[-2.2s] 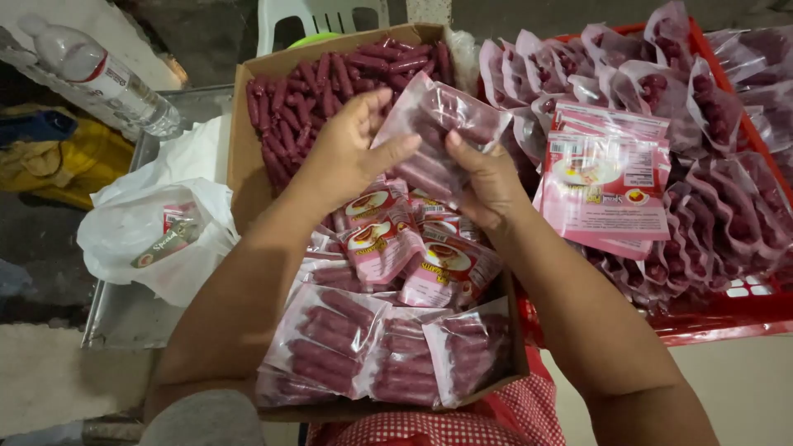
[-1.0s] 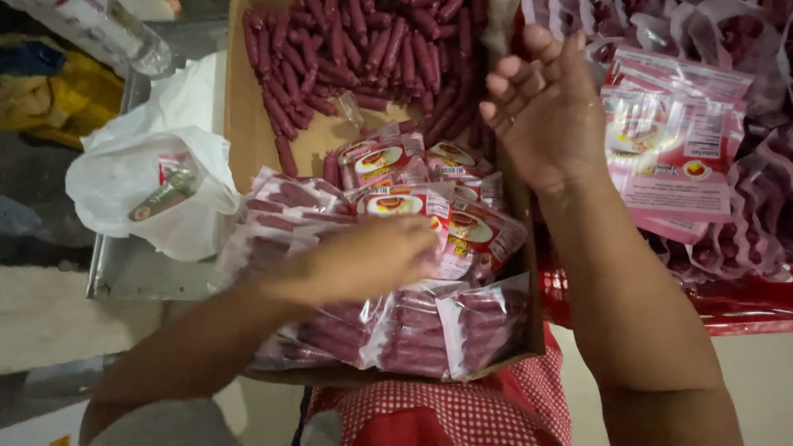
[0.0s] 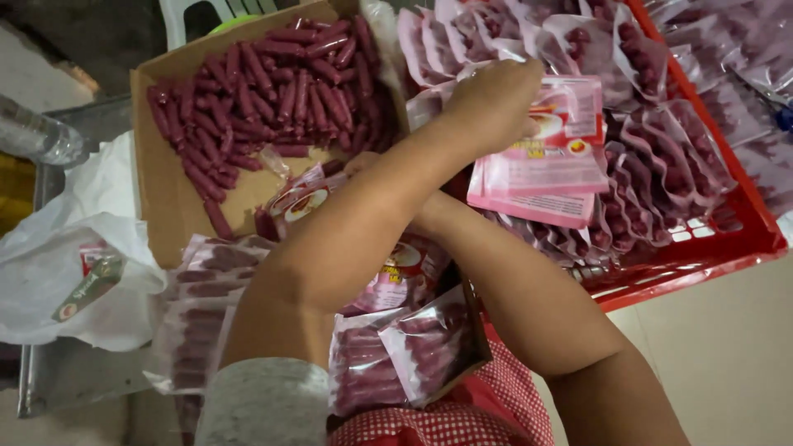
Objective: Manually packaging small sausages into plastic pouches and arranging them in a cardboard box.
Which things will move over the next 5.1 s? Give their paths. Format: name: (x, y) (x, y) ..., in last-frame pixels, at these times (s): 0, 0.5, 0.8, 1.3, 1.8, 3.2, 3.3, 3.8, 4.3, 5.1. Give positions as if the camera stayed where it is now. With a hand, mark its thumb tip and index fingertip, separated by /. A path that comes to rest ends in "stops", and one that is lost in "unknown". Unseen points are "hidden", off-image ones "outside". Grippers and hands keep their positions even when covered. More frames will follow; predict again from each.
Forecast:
pink printed plastic pouch: (545, 139) (420, 58) (333, 79) (339, 106) (330, 128) (335, 128) (336, 144) (349, 158) (343, 142) (342, 152)
left hand: (535, 133)/(529, 100) (389, 31)/(392, 18) (309, 73)/(305, 76) (318, 100)/(304, 93) (349, 146)/(340, 127) (358, 162)/(349, 140) (324, 153)/(338, 160) (345, 183)/(345, 148) (315, 120)/(311, 92) (275, 226)/(269, 217)
right hand: (355, 170)/(350, 166) (375, 129)/(356, 120) (364, 121)/(369, 124) (365, 123)/(360, 123) (356, 139)/(354, 133) (368, 150)/(361, 82) (367, 165)/(353, 87) (371, 146)/(348, 110) (385, 126)/(368, 94) (382, 132)/(358, 113)

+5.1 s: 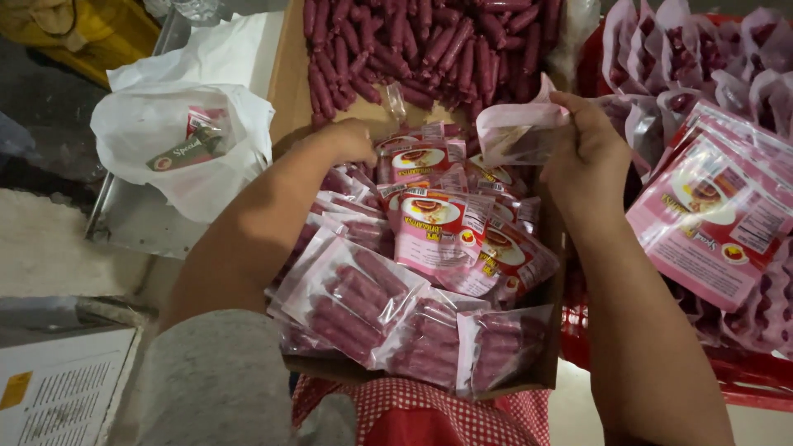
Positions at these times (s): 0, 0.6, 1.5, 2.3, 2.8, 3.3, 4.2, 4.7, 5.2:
pink printed plastic pouch: (520, 130) (516, 141) (527, 145) (522, 145) (519, 150) (522, 147) (524, 162) (522, 167) (506, 122)
handful of small red sausages: hidden (465, 101) (540, 146) (535, 146) (529, 159) hidden hidden hidden (498, 162)
handful of small red sausages: hidden hidden (341, 74) (346, 95) (403, 97) (496, 144) (516, 153) (520, 159) (506, 118)
left hand: (372, 168)/(367, 157) (472, 103)/(489, 93) (345, 87)/(335, 66) (346, 78)/(346, 79) (401, 93)/(413, 68) (495, 171)/(520, 148) (518, 180)/(519, 175) (509, 176)/(513, 163) (486, 125)/(502, 106)
right hand: (562, 125)/(547, 96) (554, 118)/(540, 110) (573, 110)/(545, 118) (563, 113)/(540, 106) (556, 117)/(534, 114) (559, 112)/(536, 109) (544, 124)/(518, 115) (546, 127)/(526, 103) (577, 98)/(513, 96)

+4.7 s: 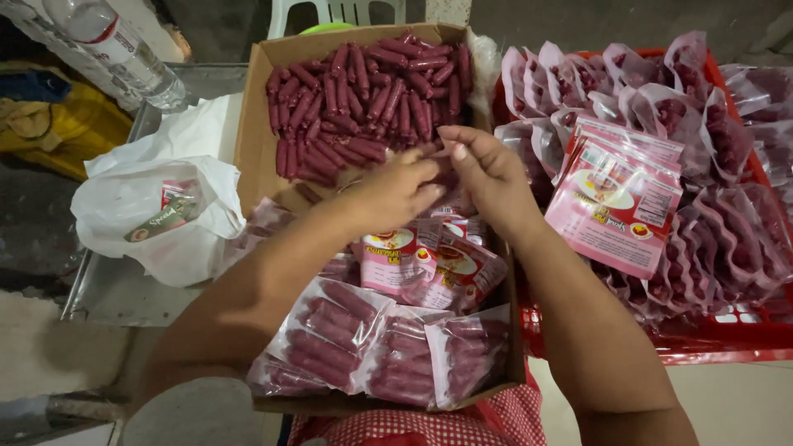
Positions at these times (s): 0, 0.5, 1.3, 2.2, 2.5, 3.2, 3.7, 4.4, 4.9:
pink printed plastic pouch: (449, 183) (423, 149) (426, 162) (423, 152) (424, 156) (442, 153) (456, 136) (438, 139) (445, 279)
handful of small red sausages: hidden (426, 180) (429, 192) (430, 189) (430, 187) (438, 184) (445, 169) (425, 169) hidden
handful of small red sausages: (446, 177) (424, 146) (421, 158) (396, 146) (410, 143) (449, 140) (464, 126) (443, 130) hidden
left hand: (440, 192)/(443, 182) (405, 152)/(416, 136) (420, 213)/(410, 160) (405, 192)/(395, 142) (405, 183)/(411, 126) (430, 170)/(436, 140) (429, 144)/(419, 132) (417, 126)/(402, 133) (479, 269)/(466, 264)
right hand: (457, 148)/(440, 133) (474, 123)/(431, 129) (447, 144)/(444, 156) (466, 133)/(437, 133) (451, 166)/(435, 153) (448, 163)/(445, 144) (474, 138)/(454, 117) (515, 109)/(474, 115) (492, 133)/(504, 121)

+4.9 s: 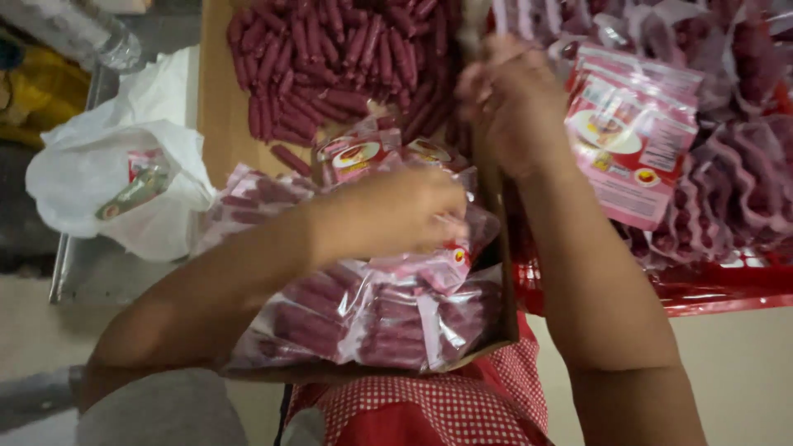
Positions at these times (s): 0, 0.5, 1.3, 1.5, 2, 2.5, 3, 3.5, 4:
pink printed plastic pouch: (626, 146) (618, 150) (614, 69) (590, 19) outside (438, 47) (427, 94) (414, 114) (417, 102)
left hand: (466, 231)/(453, 225) (601, 151)/(624, 70) (594, 34)/(607, 15) outside/(545, 21) outside (406, 57)/(405, 47) (451, 89)/(422, 95) (434, 87)/(422, 89) (424, 92)/(408, 80)
right hand: (478, 72)/(492, 57) (472, 113)/(468, 93) (440, 127)/(434, 124) (420, 116)/(415, 115) (469, 74)/(449, 63) (455, 81)/(449, 76) (444, 87)/(441, 100) (442, 83)/(455, 120) (447, 86)/(440, 76)

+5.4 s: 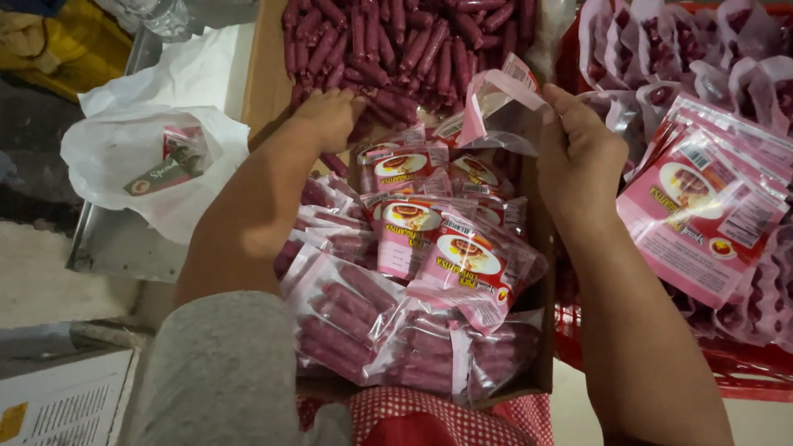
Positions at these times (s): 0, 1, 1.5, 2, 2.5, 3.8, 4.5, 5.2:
pink printed plastic pouch: (502, 111) (495, 116) (490, 118) (487, 142) (496, 153) (479, 126) (502, 108) (503, 122)
handful of small red sausages: (347, 118) (340, 156) (444, 106) (484, 133) (492, 126) (482, 143) (513, 113) (512, 130)
left hand: (341, 132)/(363, 105) (328, 169)/(333, 157) (426, 164)/(445, 94) (457, 166)/(492, 104) (495, 146)/(512, 104) (455, 127)/(467, 117) (433, 121)/(459, 108) (462, 99)/(506, 77)
right hand: (553, 111)/(549, 88) (540, 118)/(532, 104) (522, 122)/(518, 103) (516, 122)/(504, 114) (523, 116)/(506, 109) (556, 123)/(624, 38) (548, 133)/(514, 98) (556, 117)/(520, 95)

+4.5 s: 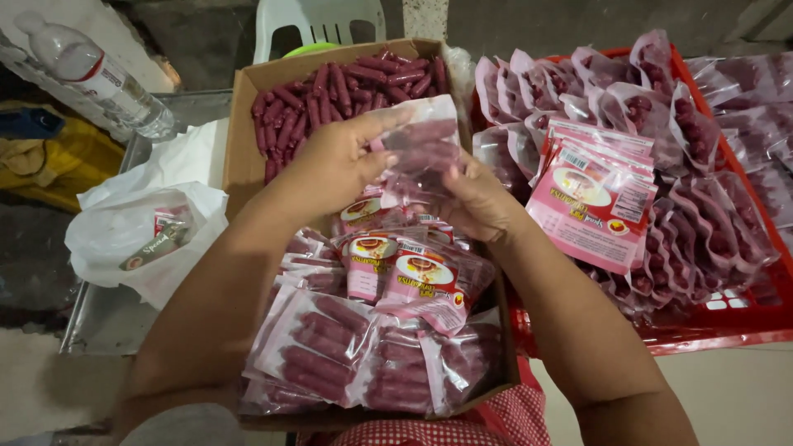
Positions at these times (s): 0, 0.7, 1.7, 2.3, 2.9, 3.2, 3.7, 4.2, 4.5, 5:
pink printed plastic pouch: (419, 149) (421, 158) (431, 150) (444, 185) (440, 289) stops
pink printed plastic pouch: (590, 202) (590, 202) (590, 202) (590, 202) (579, 196) (575, 197) (462, 62) (467, 97) (456, 129) (456, 162)
handful of small red sausages: (419, 149) (420, 161) (427, 160) (445, 187) hidden hidden hidden hidden hidden hidden
left hand: (364, 165)/(381, 152) (380, 144)/(405, 125) (397, 126)/(400, 132) (424, 202)/(429, 211) (549, 215)/(511, 207) (514, 199)/(508, 205) (436, 111)/(437, 99) (458, 154)/(450, 140) (395, 87)/(392, 73) (467, 153)/(463, 148)
right hand: (439, 157)/(418, 138) (444, 145)/(421, 136) (456, 134)/(438, 139) (573, 85)/(587, 72) (711, 79)/(692, 83) (694, 82)/(693, 72) (461, 155)/(433, 170) (493, 112)/(488, 127) (494, 120)/(497, 144) (471, 126)/(468, 158)

